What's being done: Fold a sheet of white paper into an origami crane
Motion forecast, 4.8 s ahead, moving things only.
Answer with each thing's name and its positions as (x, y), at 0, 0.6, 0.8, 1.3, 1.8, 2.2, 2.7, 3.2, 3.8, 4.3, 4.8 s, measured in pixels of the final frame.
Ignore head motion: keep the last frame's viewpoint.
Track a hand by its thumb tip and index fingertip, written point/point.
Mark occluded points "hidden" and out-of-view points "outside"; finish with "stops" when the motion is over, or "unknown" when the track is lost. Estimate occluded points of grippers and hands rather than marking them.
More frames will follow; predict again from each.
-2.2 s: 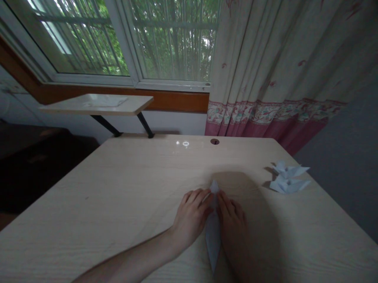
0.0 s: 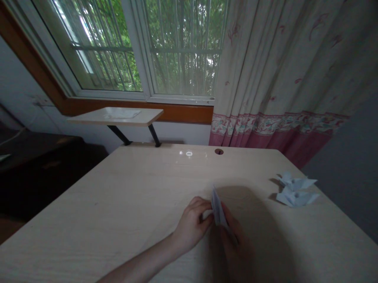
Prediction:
folded white origami paper: (218, 211) (218, 219) (219, 224) (219, 223) (220, 222) (219, 228) (220, 229) (221, 228) (220, 209) stops
left hand: (211, 216)/(220, 210) (219, 222)/(221, 212) (216, 221)/(223, 212) (213, 215)/(209, 208) (216, 218)/(215, 225) (212, 225)/(217, 219) (207, 230)/(222, 221) (207, 230)/(218, 221) (213, 222)/(218, 219) (216, 221)/(213, 223) (216, 217)/(212, 222)
right hand: (224, 226)/(222, 206) (226, 226)/(226, 200) (227, 225)/(234, 203) (228, 221)/(232, 205) (228, 220)/(232, 205) (225, 225)/(222, 218) (231, 228)/(220, 223) (231, 233)/(223, 230) (230, 222)/(223, 220) (228, 222)/(224, 225) (229, 220)/(226, 223)

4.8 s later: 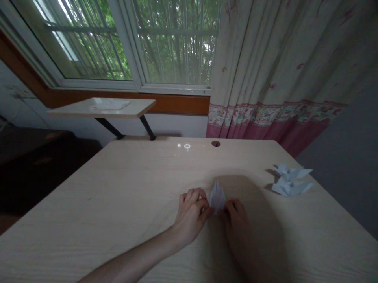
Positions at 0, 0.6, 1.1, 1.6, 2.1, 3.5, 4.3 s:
folded white origami paper: (217, 200) (216, 202) (217, 203) (217, 203) (217, 204) (214, 191) (215, 195)
left hand: (212, 208)/(209, 213) (211, 209)/(210, 212) (213, 207)/(218, 196) (211, 210)/(218, 196) (210, 211)/(217, 197) (207, 203)/(210, 183) (213, 213)/(208, 205)
right hand: (224, 211)/(222, 213) (223, 208)/(220, 211) (229, 216)/(219, 200) (226, 215)/(220, 200) (227, 217)/(221, 199) (220, 199)/(216, 194) (218, 203)/(218, 203)

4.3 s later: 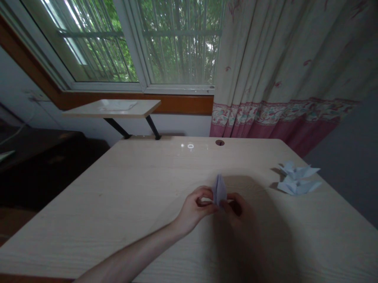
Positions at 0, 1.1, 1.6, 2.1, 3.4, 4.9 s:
folded white origami paper: (220, 193) (219, 198) (221, 200) (219, 201) (217, 207) (222, 195)
left hand: (219, 210)/(213, 202) (214, 209)/(211, 199) (216, 202)/(213, 197) (214, 199)/(211, 201) (208, 205)/(208, 208) (203, 187)/(205, 187)
right hand: (223, 200)/(223, 201) (218, 211)/(222, 210) (222, 207)/(221, 207) (220, 207)/(218, 201) (220, 205)/(220, 213) (249, 200)/(246, 203)

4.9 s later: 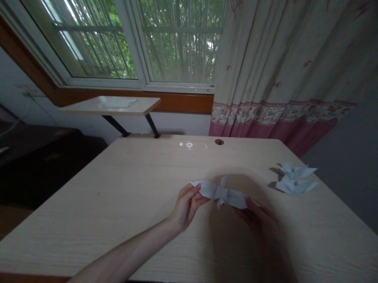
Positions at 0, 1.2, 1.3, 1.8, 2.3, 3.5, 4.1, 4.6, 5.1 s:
folded white origami paper: (221, 194) (221, 210) (220, 206) (219, 210) (219, 211) (224, 218) (223, 225) (223, 223) (221, 223)
left hand: (203, 186)/(205, 186) (208, 194)/(208, 190) (215, 200)/(210, 196) (218, 203)/(212, 203) (214, 208)/(219, 210) (227, 224)/(222, 213) (227, 224)/(222, 223) (227, 220)/(220, 223) (226, 219)/(218, 218)
right hand: (247, 199)/(245, 202) (228, 205)/(228, 203) (226, 206)/(227, 205) (223, 211)/(225, 210) (235, 224)/(232, 210) (230, 207)/(234, 206) (230, 213)/(230, 215) (234, 206)/(233, 208) (233, 204)/(230, 209)

